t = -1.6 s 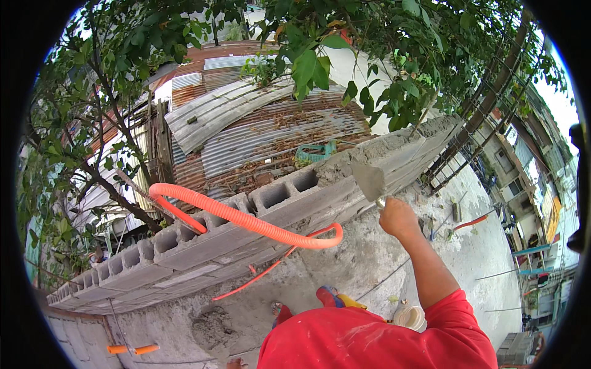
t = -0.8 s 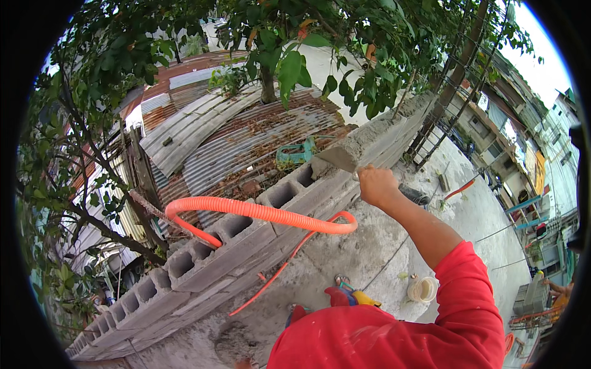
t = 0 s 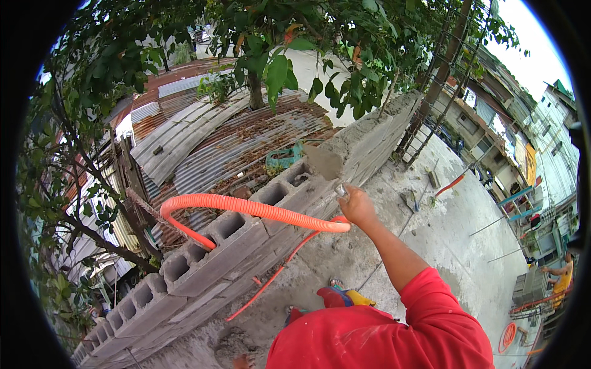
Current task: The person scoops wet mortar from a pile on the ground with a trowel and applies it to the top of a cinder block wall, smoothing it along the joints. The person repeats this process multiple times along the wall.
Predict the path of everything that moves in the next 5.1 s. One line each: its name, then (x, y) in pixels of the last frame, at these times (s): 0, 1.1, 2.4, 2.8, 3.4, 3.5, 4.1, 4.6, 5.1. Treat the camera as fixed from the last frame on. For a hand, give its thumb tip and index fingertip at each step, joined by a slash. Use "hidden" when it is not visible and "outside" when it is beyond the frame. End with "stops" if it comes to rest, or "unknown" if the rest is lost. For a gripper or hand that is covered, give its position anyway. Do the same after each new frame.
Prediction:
metal trowel with wooden handle: (332, 175) (305, 307) (256, 342) (250, 345) (258, 338) (253, 339) (279, 352) (381, 253) (353, 170)
left hand: (243, 351)/(245, 350) (295, 367)/(290, 366) (292, 360)/(290, 358) (293, 359)/(292, 357) (291, 364)/(289, 361) (292, 363)/(289, 361) outside outside outside
right hand: (341, 198)/(346, 185) (321, 313)/(321, 304) (260, 345)/(258, 341) (258, 350)/(261, 345) (266, 345)/(267, 340) (264, 346)/(265, 341) (295, 354)/(294, 348) (403, 265)/(402, 254) (380, 182)/(378, 177)

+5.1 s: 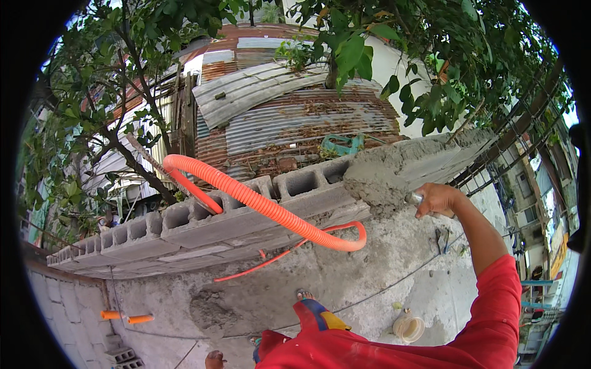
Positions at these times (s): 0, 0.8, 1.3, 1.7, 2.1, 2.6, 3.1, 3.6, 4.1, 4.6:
metal trowel with wooden handle: (397, 191) (370, 164) (408, 201) (290, 299) (208, 285) (220, 308) (242, 299) (222, 314) (250, 328) (394, 296)
left hand: (219, 351)/(220, 349) outside (220, 359)/(219, 358) (243, 346)/(243, 344) (254, 344)/(253, 340) (247, 337)/(246, 334) (246, 337)/(246, 334) (251, 343)/(250, 340) (222, 351)/(221, 351) (217, 352)/(215, 352)
right hand: (420, 217)/(420, 211) (389, 179)/(392, 169) (408, 228)/(417, 223) (299, 319)/(303, 308) (219, 292)/(217, 286) (224, 316)/(231, 311) (243, 310)/(249, 303) (229, 319)/(230, 314) (266, 341)/(265, 333) (405, 319)/(410, 309)

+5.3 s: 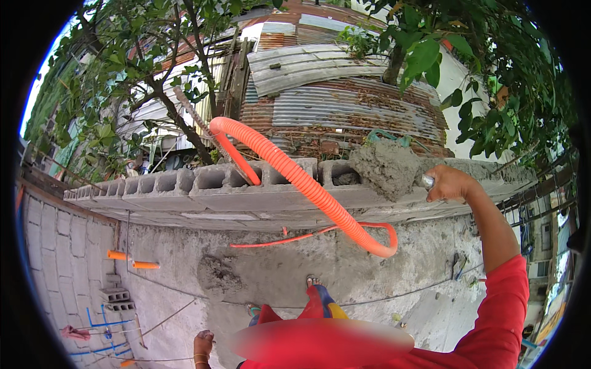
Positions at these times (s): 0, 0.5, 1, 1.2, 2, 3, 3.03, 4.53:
metal trowel with wooden handle: (408, 176) (389, 165) (379, 179) (341, 178) (361, 182) (387, 189) (384, 189) (396, 211)
left hand: (211, 335)/(211, 333) (224, 346)/(225, 344) (204, 296)/(206, 295) (202, 287)/(204, 285) (209, 277)/(212, 276) (212, 285)/(214, 285) (214, 287)/(216, 287) (221, 299)/(224, 300)
right hand: (432, 202)/(432, 192) (412, 174)/(413, 163) (388, 199)/(400, 185) (356, 198)/(373, 191) (371, 205)/(391, 201) (395, 209)/(413, 206) (391, 208)/(408, 205) (398, 240)/(407, 226)

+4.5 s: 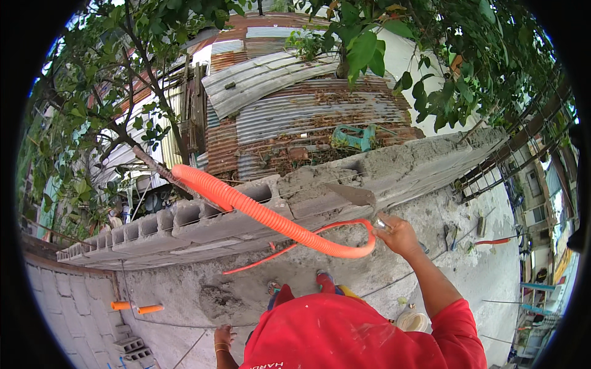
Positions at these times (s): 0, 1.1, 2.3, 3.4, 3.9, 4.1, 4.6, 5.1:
metal trowel with wooden handle: (366, 205) (388, 188) (391, 267) (255, 296) (237, 311) (231, 315) (319, 299) (435, 218)
left hand: (228, 325)/(230, 324) (238, 321)/(239, 320) (241, 331)/(243, 331) (267, 327)/(267, 324) (274, 329)/(274, 327) (273, 331)/(273, 330) (246, 345)/(244, 345) (252, 324)/(253, 323)
right hand: (375, 232)/(380, 216) (396, 206)/(405, 201) (390, 284)/(400, 283) (263, 302)/(261, 297) (245, 315)/(246, 311) (239, 320)/(240, 315) (333, 317)/(333, 306) (451, 240)/(450, 230)

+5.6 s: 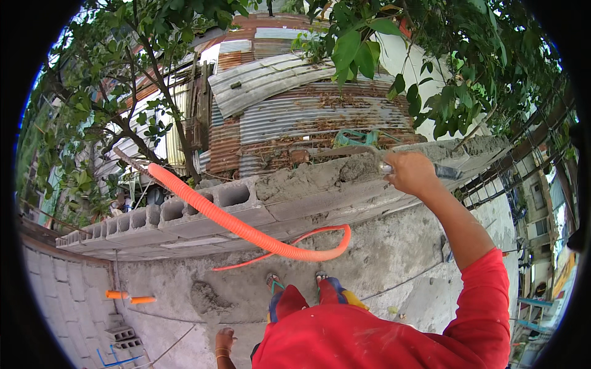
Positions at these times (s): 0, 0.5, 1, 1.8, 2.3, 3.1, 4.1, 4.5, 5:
metal trowel with wooden handle: (377, 161) (387, 196) (332, 215) (315, 220) (319, 202) (252, 218) (403, 168) (285, 185) (323, 218)
left hand: (233, 331)/(233, 329) (207, 297)/(209, 296) (210, 288)/(211, 288) (206, 285)/(208, 284) (192, 298)/(195, 297) (188, 278)/(191, 279) (188, 278)/(191, 277) (199, 300)/(202, 300) (193, 290)/(195, 289)
right hand: (389, 179)/(393, 166) (392, 202)/(398, 213) (354, 222)/(346, 238) (303, 261)/(316, 245) (310, 237)/(324, 221) (246, 263)/(262, 245) (406, 193)/(410, 184) (301, 200)/(303, 196) (333, 237)/(337, 222)

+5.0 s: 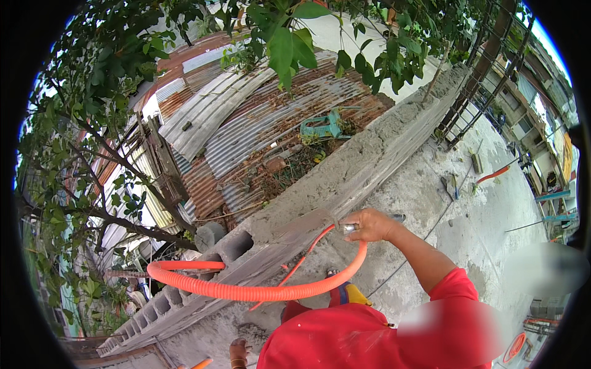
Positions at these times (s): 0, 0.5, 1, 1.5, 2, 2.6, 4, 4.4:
metal trowel with wooden handle: (331, 226) (412, 168) (353, 269) (288, 339) (298, 346) (276, 344) (298, 320) (273, 323)
left hand: (243, 340)/(244, 339) (245, 344)/(247, 342) (270, 356)/(269, 356) (310, 364)/(308, 364) (314, 348)/(314, 344) (309, 347)/(308, 345) stops
right hand: (349, 240)/(345, 223) (411, 198)/(411, 193) (364, 282)/(367, 276) (297, 345)/(295, 335) (301, 348)/(302, 340) (280, 346)/(284, 341) (304, 328)/(304, 323) (280, 328)/(279, 324)

